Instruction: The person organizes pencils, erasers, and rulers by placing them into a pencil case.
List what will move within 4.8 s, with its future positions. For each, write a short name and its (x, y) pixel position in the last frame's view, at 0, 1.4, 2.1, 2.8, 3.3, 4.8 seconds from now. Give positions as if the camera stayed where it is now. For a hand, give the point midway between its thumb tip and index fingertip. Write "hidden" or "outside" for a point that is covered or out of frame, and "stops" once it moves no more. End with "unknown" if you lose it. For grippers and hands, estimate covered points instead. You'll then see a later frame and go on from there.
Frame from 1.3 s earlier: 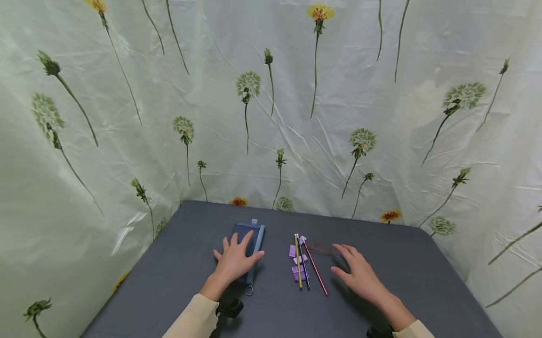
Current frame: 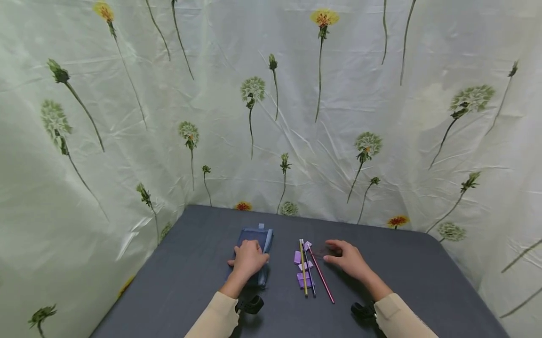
clear triangle ruler: (323, 252) (322, 253) (324, 254) (319, 251) (308, 250) (275, 241)
left hand: (260, 259) (261, 248) (257, 244) stops
right hand: (324, 251) (324, 257) (331, 252) (326, 243) (314, 244) (287, 235)

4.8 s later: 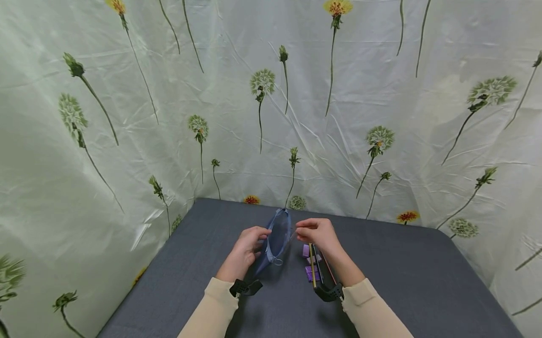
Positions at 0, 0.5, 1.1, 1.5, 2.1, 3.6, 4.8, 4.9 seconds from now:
right hand: (296, 229) (296, 228) (290, 229) (293, 229) (307, 229) (325, 251) (322, 262) (322, 262)

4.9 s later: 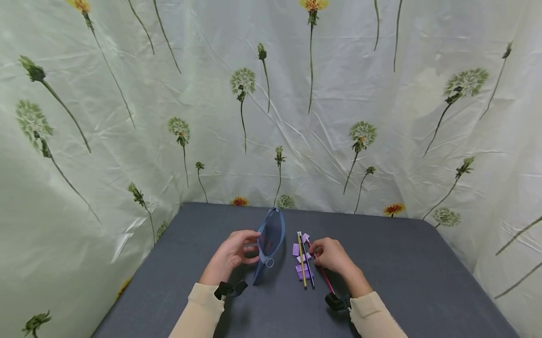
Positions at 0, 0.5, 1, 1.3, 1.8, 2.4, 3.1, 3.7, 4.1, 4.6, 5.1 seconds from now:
red pencil: (322, 269) (322, 264) (318, 253) (318, 250) (314, 244) (299, 238) (288, 235) (282, 237) (278, 236) (276, 237) (273, 239)
right hand: (312, 261) (313, 257) (311, 244) (312, 240) (308, 233) (291, 228) (280, 223) (274, 227) (270, 227) stops

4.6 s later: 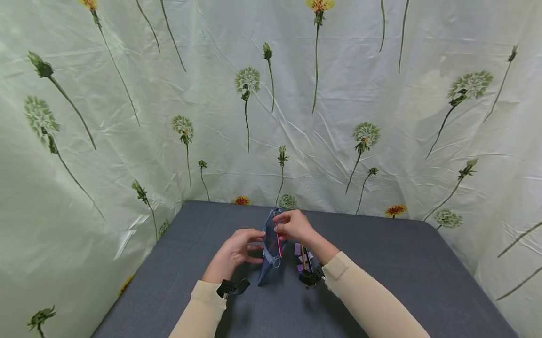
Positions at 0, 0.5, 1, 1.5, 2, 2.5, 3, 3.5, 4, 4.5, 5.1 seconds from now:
right hand: (272, 226) (270, 226) (278, 220) (290, 222) (299, 228) (306, 241) (305, 253) (305, 257) stops

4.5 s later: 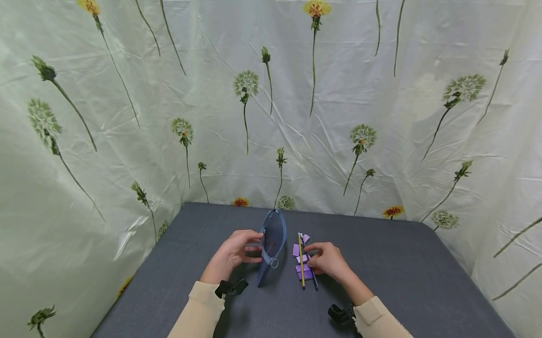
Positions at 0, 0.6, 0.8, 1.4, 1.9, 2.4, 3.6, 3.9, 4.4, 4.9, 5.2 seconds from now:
dark blue pencil: (310, 263) (312, 263) (311, 260) (311, 253) (309, 250) (304, 246) (282, 239) (279, 237) (276, 239) stops
right hand: (305, 259) (307, 257) (308, 256) (307, 251) (306, 248) (301, 244) (277, 232) (275, 232) (271, 235) stops

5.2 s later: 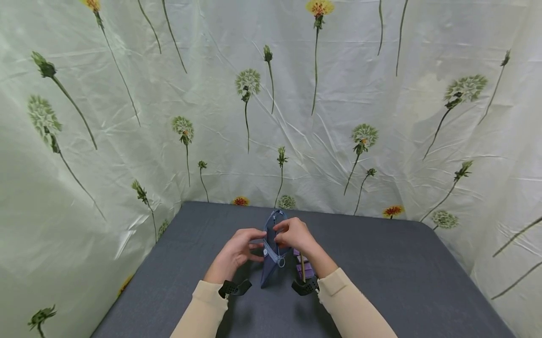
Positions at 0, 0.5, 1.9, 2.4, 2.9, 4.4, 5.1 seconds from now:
right hand: (272, 236) (271, 235) (293, 231) (297, 238) (297, 244) stops

